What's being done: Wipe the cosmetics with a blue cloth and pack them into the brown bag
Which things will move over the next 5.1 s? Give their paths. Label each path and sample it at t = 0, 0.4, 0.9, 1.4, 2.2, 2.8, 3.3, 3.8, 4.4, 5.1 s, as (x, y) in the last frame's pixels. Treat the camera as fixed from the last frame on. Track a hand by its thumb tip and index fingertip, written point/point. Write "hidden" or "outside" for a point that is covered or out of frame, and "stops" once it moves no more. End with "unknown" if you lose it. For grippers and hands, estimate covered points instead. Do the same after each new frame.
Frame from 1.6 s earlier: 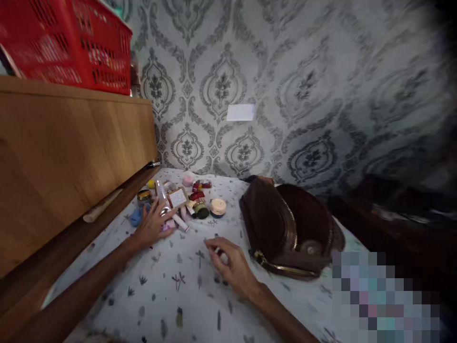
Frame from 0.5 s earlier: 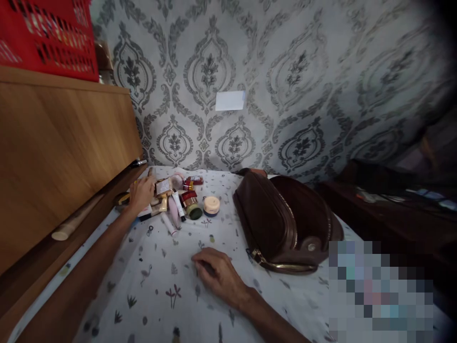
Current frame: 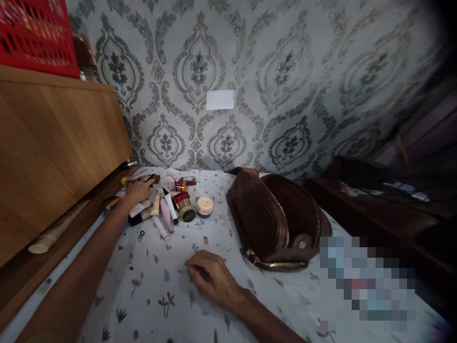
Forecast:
small red bottle with white cap: (189, 181) (189, 181) (189, 181) (192, 181) (195, 180) stops
left hand: (152, 187)/(155, 181) (174, 184)/(176, 175) (174, 178)/(174, 177) (192, 183)/(190, 178) (201, 184)/(208, 182) unknown

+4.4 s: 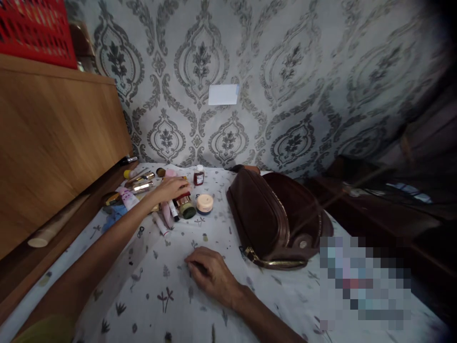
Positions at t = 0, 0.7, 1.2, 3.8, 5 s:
blue cloth: (113, 218) (113, 218) (113, 218) hidden (177, 219)
red jar with gold lid: (183, 201) (184, 196) (201, 194) stops
left hand: (189, 189)/(190, 189) (182, 186)/(182, 188) (177, 223)/(179, 206) unknown

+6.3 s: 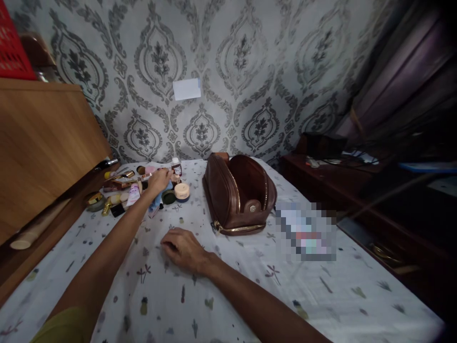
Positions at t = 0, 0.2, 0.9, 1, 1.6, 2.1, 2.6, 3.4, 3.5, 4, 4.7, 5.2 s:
blue cloth: (159, 199) (154, 211) (155, 213) (170, 193) (161, 202) (152, 212) (152, 212) (177, 220) (178, 221) (178, 220) (174, 221) (156, 209)
peach jar with blue lid: (182, 192) (182, 192) (182, 192) (182, 192) (185, 202) (198, 202) (189, 187) (184, 192) stops
left hand: (174, 174)/(171, 177) (180, 186)/(174, 183) (167, 187)/(166, 183) (177, 191)/(174, 182) (183, 208)/(182, 204) (199, 199)/(198, 188) (184, 199)/(188, 197) (173, 224)/(171, 228) (175, 224)/(170, 228) (176, 226)/(172, 225) (173, 222)/(168, 226) (152, 210)/(151, 211)
right hand: (165, 246)/(161, 250) (165, 246)/(162, 249) (164, 245)/(161, 249) (164, 245)/(161, 249) (164, 245)/(161, 249) (165, 245)/(161, 248) (165, 246)/(161, 249) (162, 251)/(162, 251) (165, 254)/(165, 254) (353, 239)/(339, 237) (187, 240)/(180, 240) (180, 195)/(182, 186)

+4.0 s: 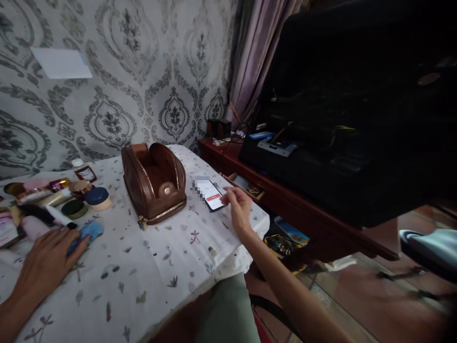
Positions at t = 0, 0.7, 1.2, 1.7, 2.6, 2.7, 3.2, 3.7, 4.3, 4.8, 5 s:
blue cloth: (89, 233) (81, 237) (51, 234) (36, 235) (38, 230) (42, 230) (40, 229) (34, 232) (41, 208) (26, 240) (42, 219)
red jar with gold lid: (81, 189) (81, 189) (81, 189) (81, 189) (70, 186) (69, 186) (62, 184) (70, 246) (76, 243) (73, 244) (77, 251)
peach jar with blue lid: (98, 198) (98, 198) (95, 197) (99, 192) (106, 194) stops
round green jar: (74, 208) (74, 208) (74, 208) (74, 208) (74, 208) (74, 208) (74, 208) (74, 208) (60, 203) stops
left hand: (84, 241)/(80, 243) (79, 239)/(74, 246) (42, 238)/(43, 240) (27, 238)/(30, 237) (35, 237)/(40, 233) (38, 237)/(42, 233) (38, 237)/(42, 232) (45, 238)/(54, 225) (34, 211)/(42, 198) (32, 248)/(45, 240) (46, 227)/(56, 218)
right hand: (226, 188)/(222, 190) (96, 251)/(87, 255) (88, 204)/(91, 191) (90, 196)/(92, 186) (68, 192)/(64, 188) (66, 192)/(62, 188) (61, 191)/(62, 177) (70, 261)/(58, 233) (71, 265)/(76, 223) (71, 262)/(72, 222) (75, 267)/(73, 225)

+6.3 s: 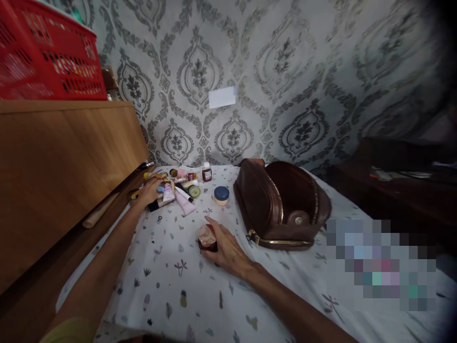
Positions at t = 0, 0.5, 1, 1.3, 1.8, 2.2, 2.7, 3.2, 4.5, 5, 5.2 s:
blue cloth: (160, 190) (136, 194) (134, 201) (174, 208) (209, 227) (196, 219) (206, 231) (191, 236) (202, 232) (201, 227) (200, 226)
red jar with gold lid: (208, 238) (208, 237) (208, 238) (208, 238) (212, 241) (210, 234) (212, 238) (207, 237) (216, 230) (216, 224) (214, 225)
left hand: (158, 191)/(164, 181) (133, 199)/(132, 190) (132, 203)/(133, 194) (173, 211)/(176, 203) (208, 229)/(210, 232) (197, 217)/(197, 219) (207, 230)/(213, 225) (202, 220)/(194, 228) (206, 235)/(207, 238) (201, 228)/(205, 229) (198, 225)/(202, 226)
right hand: (206, 252)/(204, 217) (206, 252)/(204, 217) (204, 252)/(206, 215) (203, 256)/(206, 229) (203, 254)/(208, 233) (209, 245)/(207, 228) (206, 245)/(206, 223) (205, 251)/(200, 225) (206, 239)/(210, 218) (211, 230)/(212, 216) (215, 223)/(214, 218)

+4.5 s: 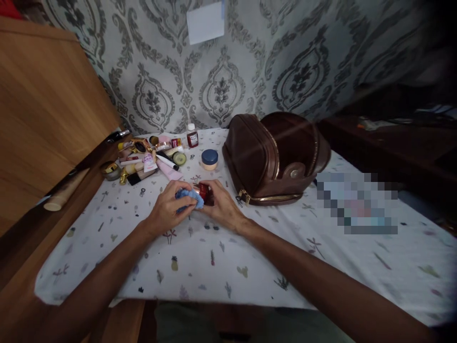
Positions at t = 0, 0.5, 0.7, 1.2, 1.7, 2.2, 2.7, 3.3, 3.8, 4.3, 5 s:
blue cloth: (189, 198) (187, 194) (186, 192) (181, 198) (178, 199) (190, 201) (180, 203) (178, 201) (195, 204) (190, 209) (191, 196)
left hand: (194, 201)/(195, 204) (188, 195)/(192, 195) (184, 192)/(189, 192) (184, 192)/(187, 189) (182, 191)/(186, 189) (186, 198)/(196, 201) (185, 190)/(190, 191) (188, 198)/(191, 189) (196, 206)/(202, 200) (192, 198)/(195, 195) (195, 200)/(193, 186)
right hand: (194, 205)/(197, 184) (199, 195)/(199, 181) (203, 187)/(202, 182) (206, 184)/(199, 182) (195, 213)/(191, 191) (192, 211)/(192, 193) (191, 212)/(192, 193) (197, 204)/(195, 186) (196, 204)/(199, 185) (204, 211)/(189, 181) (192, 203)/(196, 182)

